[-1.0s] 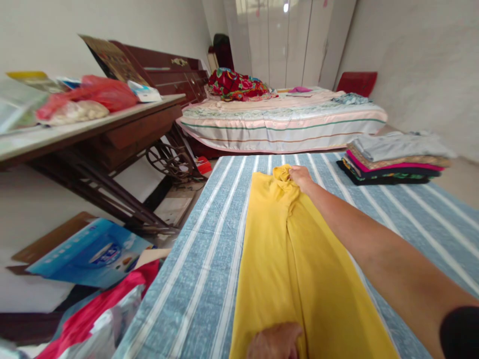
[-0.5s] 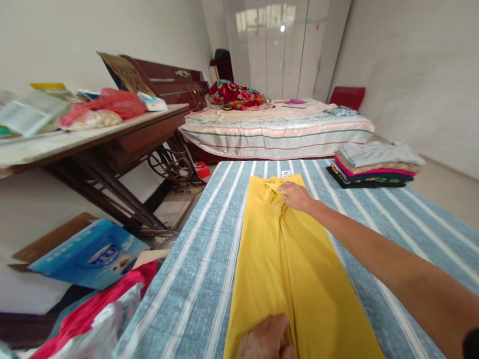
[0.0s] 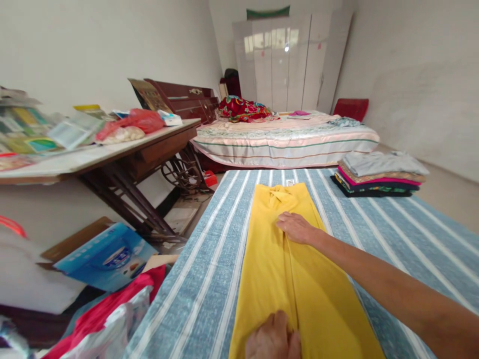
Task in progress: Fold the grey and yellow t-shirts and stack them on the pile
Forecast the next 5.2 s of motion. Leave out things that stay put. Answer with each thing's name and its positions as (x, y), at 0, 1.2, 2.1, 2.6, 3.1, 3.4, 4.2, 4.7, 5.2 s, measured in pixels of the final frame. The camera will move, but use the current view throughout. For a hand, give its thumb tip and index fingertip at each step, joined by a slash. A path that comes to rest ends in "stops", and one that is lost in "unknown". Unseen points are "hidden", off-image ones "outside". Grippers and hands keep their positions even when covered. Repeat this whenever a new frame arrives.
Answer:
yellow t-shirt: (290, 267) (291, 263) (296, 267) (295, 270) (292, 266) (293, 264) (295, 268) (298, 271) (292, 252)
left hand: (286, 329)/(285, 323) (286, 316)/(288, 323) (290, 333)/(294, 346) (295, 335)/(295, 337) (282, 332)/(291, 336) (287, 335)/(294, 336) (274, 347)/(267, 305) outside/(254, 328) (249, 317)/(248, 298)
right hand: (287, 228)/(282, 232) (289, 223)/(287, 226) (292, 233)/(288, 236) (292, 229)/(289, 233) (288, 220)/(286, 223) (292, 222)/(289, 226) (280, 250)/(279, 234) (284, 295)/(276, 262) (281, 306)/(274, 272)

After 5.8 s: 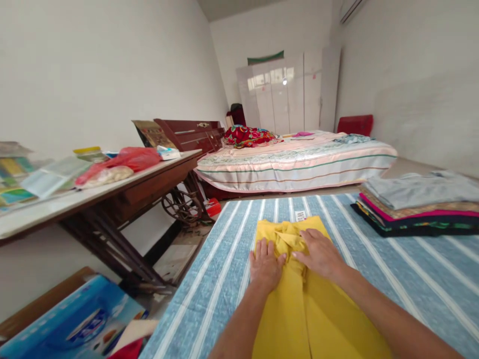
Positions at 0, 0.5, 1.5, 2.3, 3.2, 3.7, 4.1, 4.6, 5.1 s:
yellow t-shirt: (303, 295) (302, 281) (299, 276) (303, 281) (304, 284) (303, 282) (304, 283) stops
left hand: (283, 254)/(271, 242) (274, 242)/(267, 240) (273, 232)/(264, 225) (266, 231)/(265, 226) (268, 233)/(265, 226) stops
right hand: (298, 252)/(299, 237) (307, 241)/(304, 241) (301, 245)/(295, 236) (317, 234)/(309, 229) (313, 239)/(309, 229) (315, 232)/(312, 237) (320, 233)/(317, 232) (303, 226)/(307, 230) (303, 226)/(309, 235)

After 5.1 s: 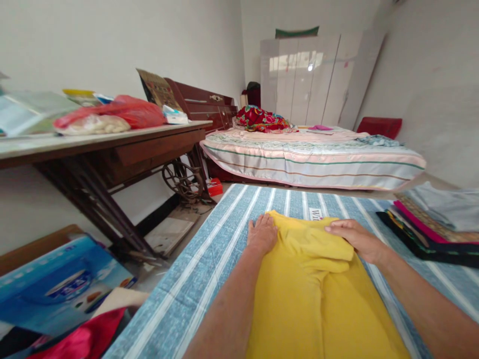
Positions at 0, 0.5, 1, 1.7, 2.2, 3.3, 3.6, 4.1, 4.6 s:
yellow t-shirt: (318, 293) (318, 294) (320, 297) (322, 299) (322, 299) (317, 305) (317, 306) (318, 318) (319, 315)
left hand: (275, 227)/(274, 218) (276, 228)/(274, 219) (276, 228)/(275, 219) (281, 229)/(277, 220) (281, 228)/(276, 219) (273, 264)/(267, 245) (275, 268)/(264, 246) (284, 286)/(272, 257) (299, 257)/(293, 243)
right hand: (324, 227)/(328, 238) (297, 227)/(298, 229) (286, 221)/(294, 225) (300, 225)/(300, 222) (291, 233)/(291, 233) (358, 289)/(349, 283) (361, 289)/(351, 282) (368, 287)/(355, 281) (366, 285)/(354, 278)

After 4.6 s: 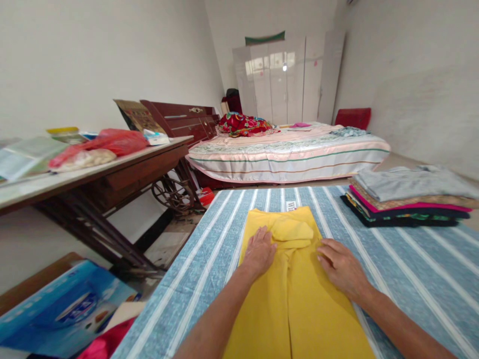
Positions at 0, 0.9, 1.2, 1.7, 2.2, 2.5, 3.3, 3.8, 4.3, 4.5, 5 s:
left hand: (273, 245)/(271, 235) (289, 256)/(285, 254) (286, 259)/(289, 262) (279, 262)/(284, 261) (281, 262)/(283, 262) (281, 260)/(285, 258) (281, 258)/(283, 252) (279, 263)/(283, 259) (276, 265)/(275, 263) (274, 266)/(274, 263) (274, 267)/(275, 256)
right hand: (323, 256)/(316, 253) (311, 246)/(306, 243) (310, 238)/(305, 240) (308, 245)/(303, 237) (306, 250)/(301, 250) (301, 258)/(300, 266) (299, 256)/(296, 262) (296, 264)/(295, 272) (291, 274)/(298, 280) (290, 275)/(299, 281) (290, 272)/(298, 278)

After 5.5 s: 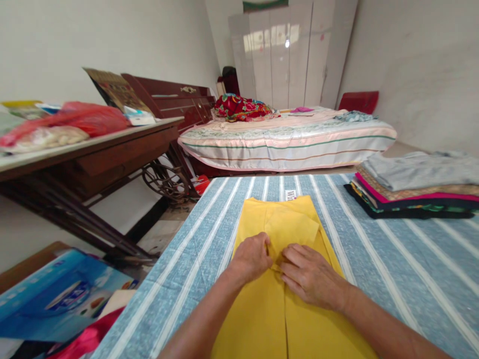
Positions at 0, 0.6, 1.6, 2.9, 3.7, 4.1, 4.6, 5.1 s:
yellow t-shirt: (286, 285) (282, 276) (283, 268) stops
left hand: (262, 258)/(270, 250) (278, 249)/(275, 232) (288, 219)/(284, 209) (300, 223)/(293, 212) (299, 226)/(300, 236) (299, 224)/(301, 233) (300, 229)/(303, 222) (314, 234)/(304, 217)
right hand: (283, 275)/(284, 275) (282, 275)/(286, 276) (315, 225)/(309, 225) (325, 222)/(318, 221) (318, 217)/(314, 215) (322, 220)/(313, 212) (325, 219)/(315, 215) (317, 216)/(315, 212)

